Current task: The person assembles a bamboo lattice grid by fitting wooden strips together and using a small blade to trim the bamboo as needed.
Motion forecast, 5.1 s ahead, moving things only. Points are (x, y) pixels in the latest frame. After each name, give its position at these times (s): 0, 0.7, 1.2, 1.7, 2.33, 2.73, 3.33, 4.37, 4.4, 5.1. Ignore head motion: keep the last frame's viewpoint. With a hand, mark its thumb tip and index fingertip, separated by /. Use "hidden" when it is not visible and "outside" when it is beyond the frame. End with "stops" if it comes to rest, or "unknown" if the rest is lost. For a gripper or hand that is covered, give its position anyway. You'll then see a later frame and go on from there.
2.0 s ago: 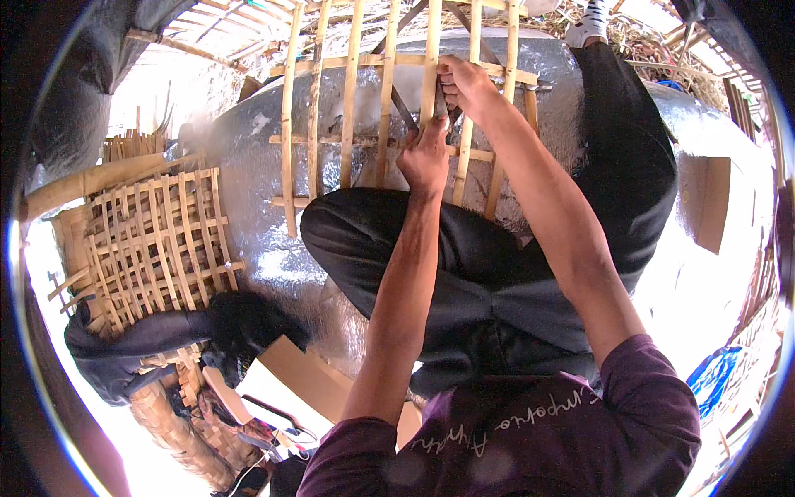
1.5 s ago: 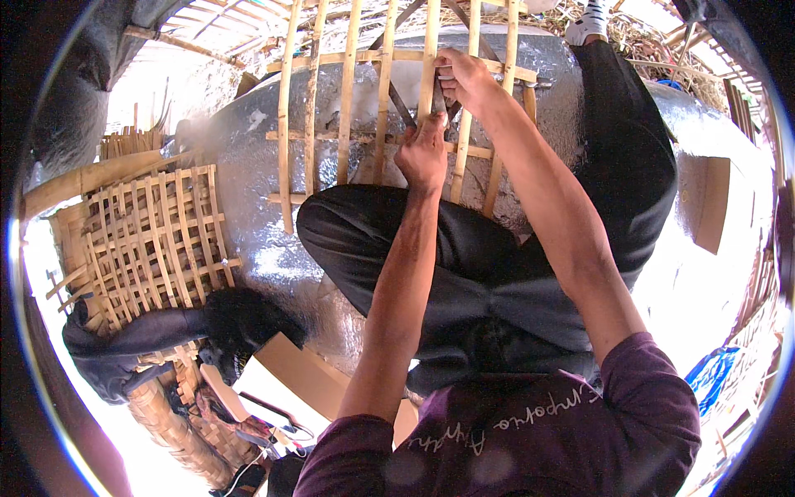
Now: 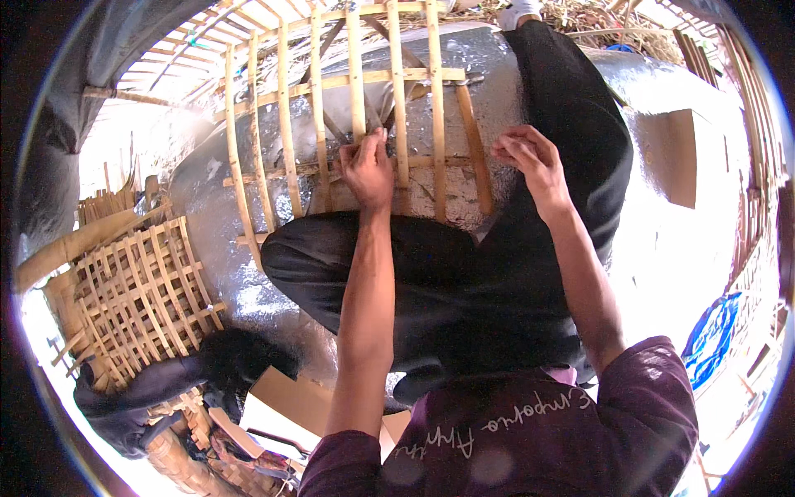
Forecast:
left hand: (383, 138)/(382, 134) (374, 138)/(373, 133) (374, 137)/(372, 134) (377, 138)/(377, 133) (380, 138)/(384, 134) (375, 135)/(371, 132) (351, 147)/(345, 146) (362, 142)/(356, 140) (362, 142)/(357, 140) (350, 144)/(344, 144)
right hand: (506, 138)/(499, 137) (477, 165)/(476, 160) (472, 169)/(471, 162) (443, 171)/(441, 160) (372, 102)/(376, 116) (374, 98)/(369, 97) (377, 99)/(368, 96) (375, 98)/(370, 93) stops

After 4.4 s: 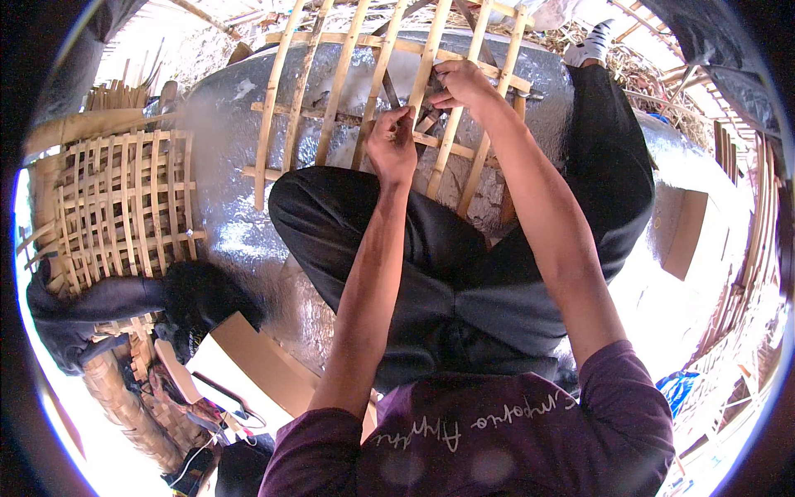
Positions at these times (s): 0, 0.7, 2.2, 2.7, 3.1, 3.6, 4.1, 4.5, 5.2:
left hand: (413, 113)/(408, 109) (399, 111)/(394, 108) (394, 111)/(386, 106) (398, 111)/(391, 106) (414, 114)/(412, 109) (428, 118)/(426, 112) stops
right hand: (439, 77)/(433, 71) (441, 78)/(435, 71) (442, 79)/(437, 73) (444, 80)/(437, 74) (443, 81)/(435, 74) (432, 80)/(432, 76) (426, 80)/(438, 74) (431, 79)/(444, 73) (432, 81)/(456, 67)

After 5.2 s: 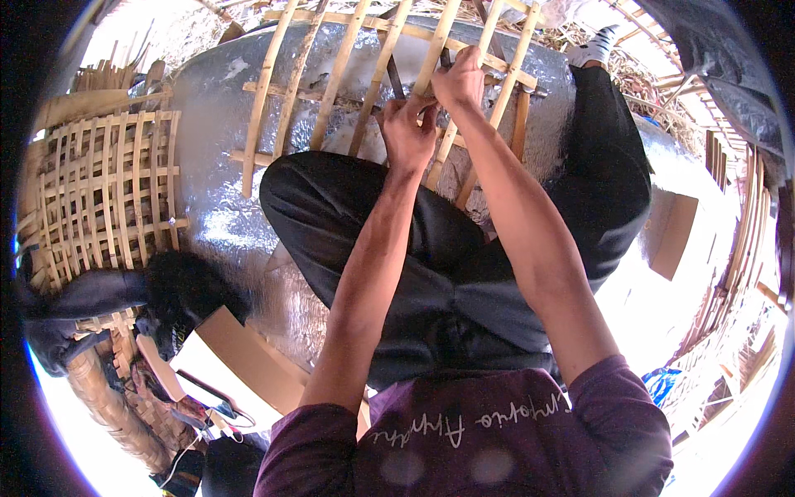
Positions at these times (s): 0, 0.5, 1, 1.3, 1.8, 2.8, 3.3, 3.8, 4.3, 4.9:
bamboo lattice frame with diagonal braces: (381, 73) (380, 74) (378, 73) (377, 74) (380, 76) (394, 72) (396, 70) (397, 65) (393, 68) (397, 62)
small pale hand tool: hidden hidden hidden hidden hidden hidden hidden hidden (533, 106) (487, 94)
left hand: (434, 107)/(434, 101) (420, 101)/(417, 97) (411, 95)/(406, 92) (401, 95)/(395, 92) (382, 137)/(373, 133) (291, 144)/(285, 144) (293, 144)/(287, 145) (292, 143)/(286, 146) (313, 144)/(307, 136) (328, 183)/(321, 178)
right hand: (436, 70)/(462, 58) (434, 68)/(464, 54) (434, 69)/(465, 53) (434, 71)/(464, 57) (436, 66)/(460, 58) (436, 79)/(452, 64) (438, 73)/(439, 77) (440, 63)/(443, 66) (522, 106)/(516, 105) (466, 93)/(463, 90)

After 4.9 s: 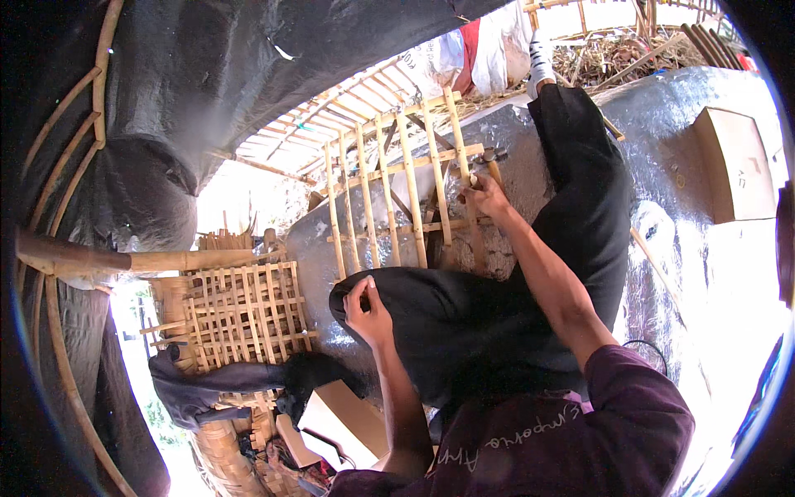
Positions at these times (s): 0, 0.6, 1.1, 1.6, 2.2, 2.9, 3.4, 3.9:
bamboo lattice frame with diagonal braces: (395, 199) (267, 219) (285, 343) (292, 322) (292, 310) (319, 207) (322, 213) (297, 280)
small pale hand tool: (473, 180) hidden hidden hidden hidden (454, 241) (453, 257) (450, 298)
left hand: (366, 286)/(361, 285) (250, 365)/(246, 366) (204, 327)/(204, 312) (217, 311)/(219, 297) (225, 283)/(231, 272) (229, 210)/(223, 209) (222, 224)/(219, 218) (228, 251)/(226, 232)
right hand: (457, 190)/(457, 188) (390, 254)/(391, 247) (408, 355)/(391, 353) (408, 340)/(392, 335) (409, 331)/(393, 321) (428, 242)/(431, 243) (426, 262)/(424, 257) (430, 283)/(421, 275)

